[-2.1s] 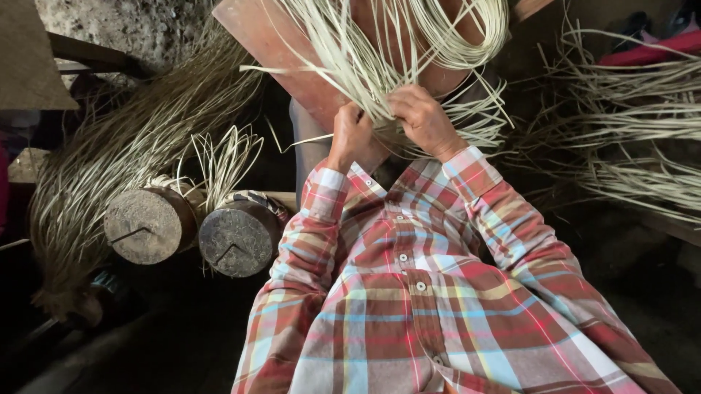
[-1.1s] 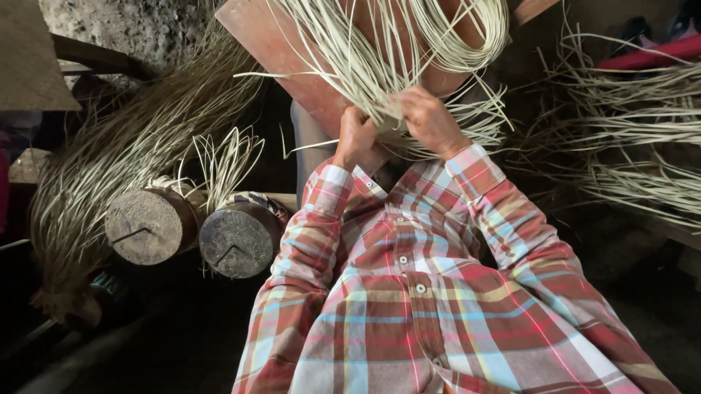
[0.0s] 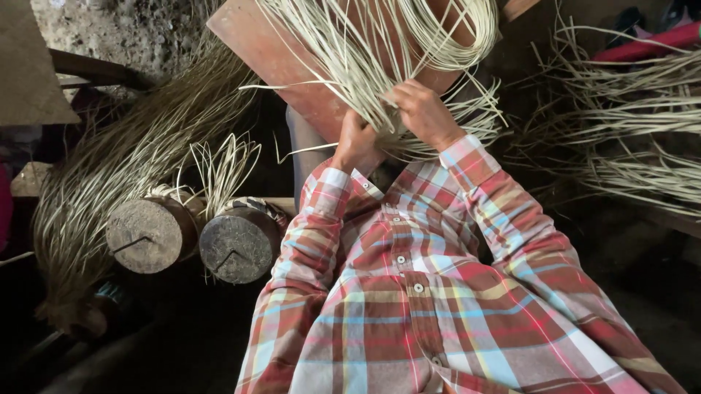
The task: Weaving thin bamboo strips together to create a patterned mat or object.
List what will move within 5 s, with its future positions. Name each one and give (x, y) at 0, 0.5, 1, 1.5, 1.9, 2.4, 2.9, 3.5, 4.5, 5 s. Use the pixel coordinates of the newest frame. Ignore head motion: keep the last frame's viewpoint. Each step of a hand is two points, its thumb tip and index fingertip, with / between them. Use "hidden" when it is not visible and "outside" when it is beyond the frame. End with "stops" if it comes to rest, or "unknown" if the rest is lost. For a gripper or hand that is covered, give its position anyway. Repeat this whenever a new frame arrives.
small woven piece with long loose strips: (389, 116) (385, 115) (384, 113) (383, 112) (389, 114) (395, 113) (395, 122) (402, 111) (405, 108) (397, 102)
left hand: (382, 119)/(384, 107) (380, 111)/(383, 110) (388, 110)/(387, 114) (381, 113)/(383, 107) (375, 109)/(373, 102) (384, 109)/(381, 102) outside (372, 123)/(367, 132) (377, 122)/(362, 116) (358, 117)/(353, 119)
right hand: (396, 100)/(388, 105) (381, 106)/(383, 104) (393, 97)/(386, 95) (364, 139)/(389, 127) (492, 147)/(499, 141) (405, 159)/(424, 119) (399, 155)/(419, 159) (407, 151)/(411, 146) (407, 151)/(407, 133) (494, 173)/(487, 167)

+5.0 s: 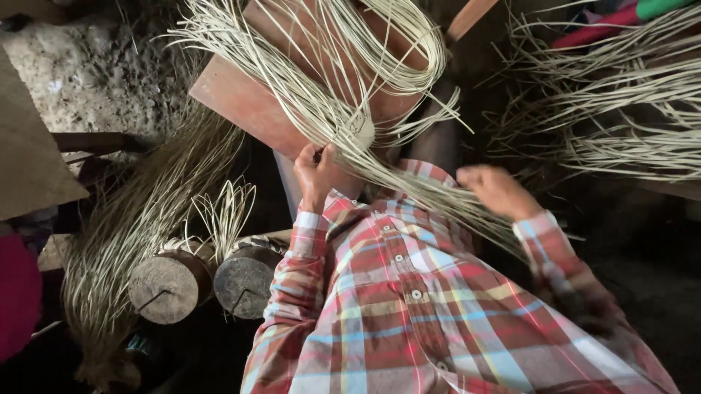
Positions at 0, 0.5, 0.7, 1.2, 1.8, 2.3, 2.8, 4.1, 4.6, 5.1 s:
small woven piece with long loose strips: (355, 132) (347, 132) (345, 131) (334, 140) stops
single thin bamboo strip: hidden hidden hidden (451, 79) (451, 128) (409, 171) (438, 115) (352, 140) (324, 113) (360, 100)
left hand: (329, 146)/(325, 149) (327, 148)/(326, 155) (327, 149)/(326, 155) (322, 148)/(310, 140) (397, 182)/(399, 178) (400, 175)/(407, 170) (380, 168)/(384, 162) (348, 162)/(358, 165) (180, 217)/(177, 196) (326, 142)/(345, 123)
right hand: (461, 176)/(455, 171) (432, 80)/(422, 86) (430, 81)/(420, 88) (447, 111)/(456, 114) (479, 113)/(472, 114) (419, 173)/(416, 185) (556, 66)/(657, 29) (357, 140)/(345, 137) (430, 72)/(418, 73) (379, 102)/(377, 105)

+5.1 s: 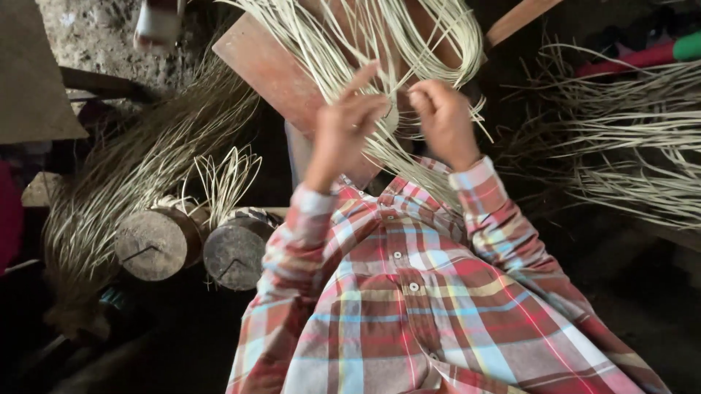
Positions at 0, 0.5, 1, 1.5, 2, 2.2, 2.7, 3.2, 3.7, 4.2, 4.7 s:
small woven piece with long loose strips: (383, 116) (383, 116) (383, 116) (383, 116) (383, 116) (383, 116) (383, 116) (383, 116) (383, 116) (361, 119) (364, 119)
single thin bamboo strip: (403, 85) (420, 92) (421, 79) (423, 116) (420, 111) (410, 90) (416, 84) (420, 96) (381, 112) (361, 125) (358, 124)
left hand: (362, 121)/(387, 104) (335, 76)/(350, 70) (379, 100)/(395, 97) (413, 119)/(423, 123) (413, 122)/(412, 133) (360, 116)/(368, 118) (204, 83)/(204, 72) (368, 87)/(384, 86) (374, 126)/(375, 122) (354, 132)/(347, 135) (350, 133)/(348, 132)
right hand: (419, 92)/(415, 95) (457, 94)/(451, 94) (452, 90)/(442, 95) (446, 74)/(429, 78) (439, 71)/(425, 73) (446, 69)/(434, 70) (488, 93)/(482, 93) (452, 102)/(445, 101) (397, 107)/(400, 103) (366, 110)/(375, 111) (365, 109)/(374, 112)

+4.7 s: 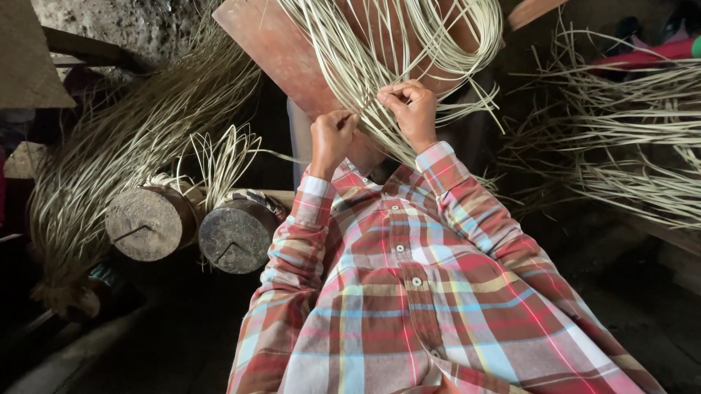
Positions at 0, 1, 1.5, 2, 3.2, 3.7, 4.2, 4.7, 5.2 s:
small woven piece with long loose strips: (380, 107) (384, 105) (370, 112) (361, 113) (369, 115) (370, 114) (372, 114) (367, 115) (374, 115)
left hand: (357, 118)/(355, 117) (354, 118)/(358, 121) (360, 116)/(362, 114) (360, 115)/(361, 111) (362, 112)/(365, 111) (369, 115)/(369, 111) (366, 112)/(369, 108) (363, 117)/(368, 118) (369, 114)/(370, 107)
right hand: (375, 94)/(384, 98) (473, 42)/(475, 36) (373, 109)/(363, 107) (361, 114)/(357, 108) (366, 120)/(365, 114) (367, 100)/(362, 101) (372, 118)/(368, 112) (366, 103)/(365, 102) (379, 107)/(373, 103)

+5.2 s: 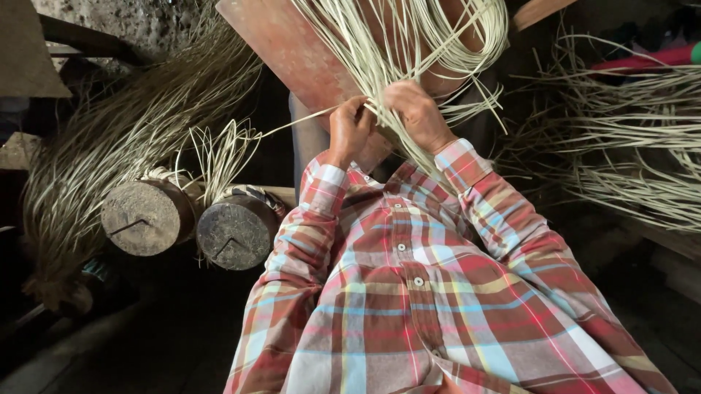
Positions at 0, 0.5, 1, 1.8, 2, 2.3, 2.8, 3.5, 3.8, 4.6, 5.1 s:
left hand: (373, 108)/(374, 101) (370, 113)/(374, 103) (372, 105)/(374, 97) (374, 110)/(380, 98) (378, 110)/(382, 100) (380, 118)/(382, 103) (383, 107)/(386, 96) (382, 114)/(384, 103) (385, 105)/(389, 95) (384, 103)/(389, 98) (385, 94)/(387, 89)
right hand: (383, 101)/(377, 97) (380, 97)/(376, 91) (388, 100)/(385, 103) (389, 99)/(390, 98) (391, 107)/(393, 105) (387, 92)/(391, 91) (395, 105)/(395, 102) (394, 93)/(390, 80) (400, 103)/(402, 101) (392, 134)/(388, 100) (374, 122)/(378, 124)

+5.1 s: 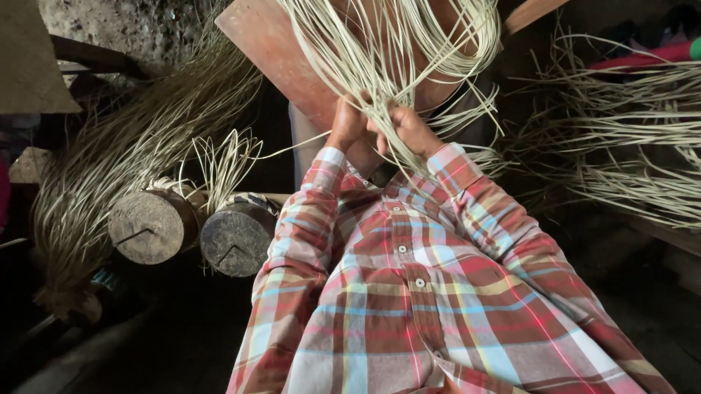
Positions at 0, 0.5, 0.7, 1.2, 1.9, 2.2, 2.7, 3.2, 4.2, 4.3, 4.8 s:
single thin bamboo strip: hidden hidden hidden hidden hidden hidden hidden hidden (493, 103) (504, 101) (524, 82)
left hand: (378, 102)/(379, 97) (364, 91)/(363, 88) (372, 92)/(377, 69) (319, 51)/(324, 38) (382, 130)/(368, 135) (367, 114)/(367, 118) (361, 115)/(359, 123) (360, 118)/(360, 127) (472, 161)/(474, 146) (474, 166)/(473, 152) (454, 170)/(460, 172)
right hand: (367, 129)/(371, 131) (403, 162)/(403, 165) (399, 164)/(403, 163) (403, 161)/(407, 173) (404, 139)/(402, 152) (432, 153)/(434, 164) (521, 107)/(552, 90) (476, 66)/(472, 64) (488, 147)/(482, 146) (494, 150)/(480, 153) (484, 142)/(472, 153)

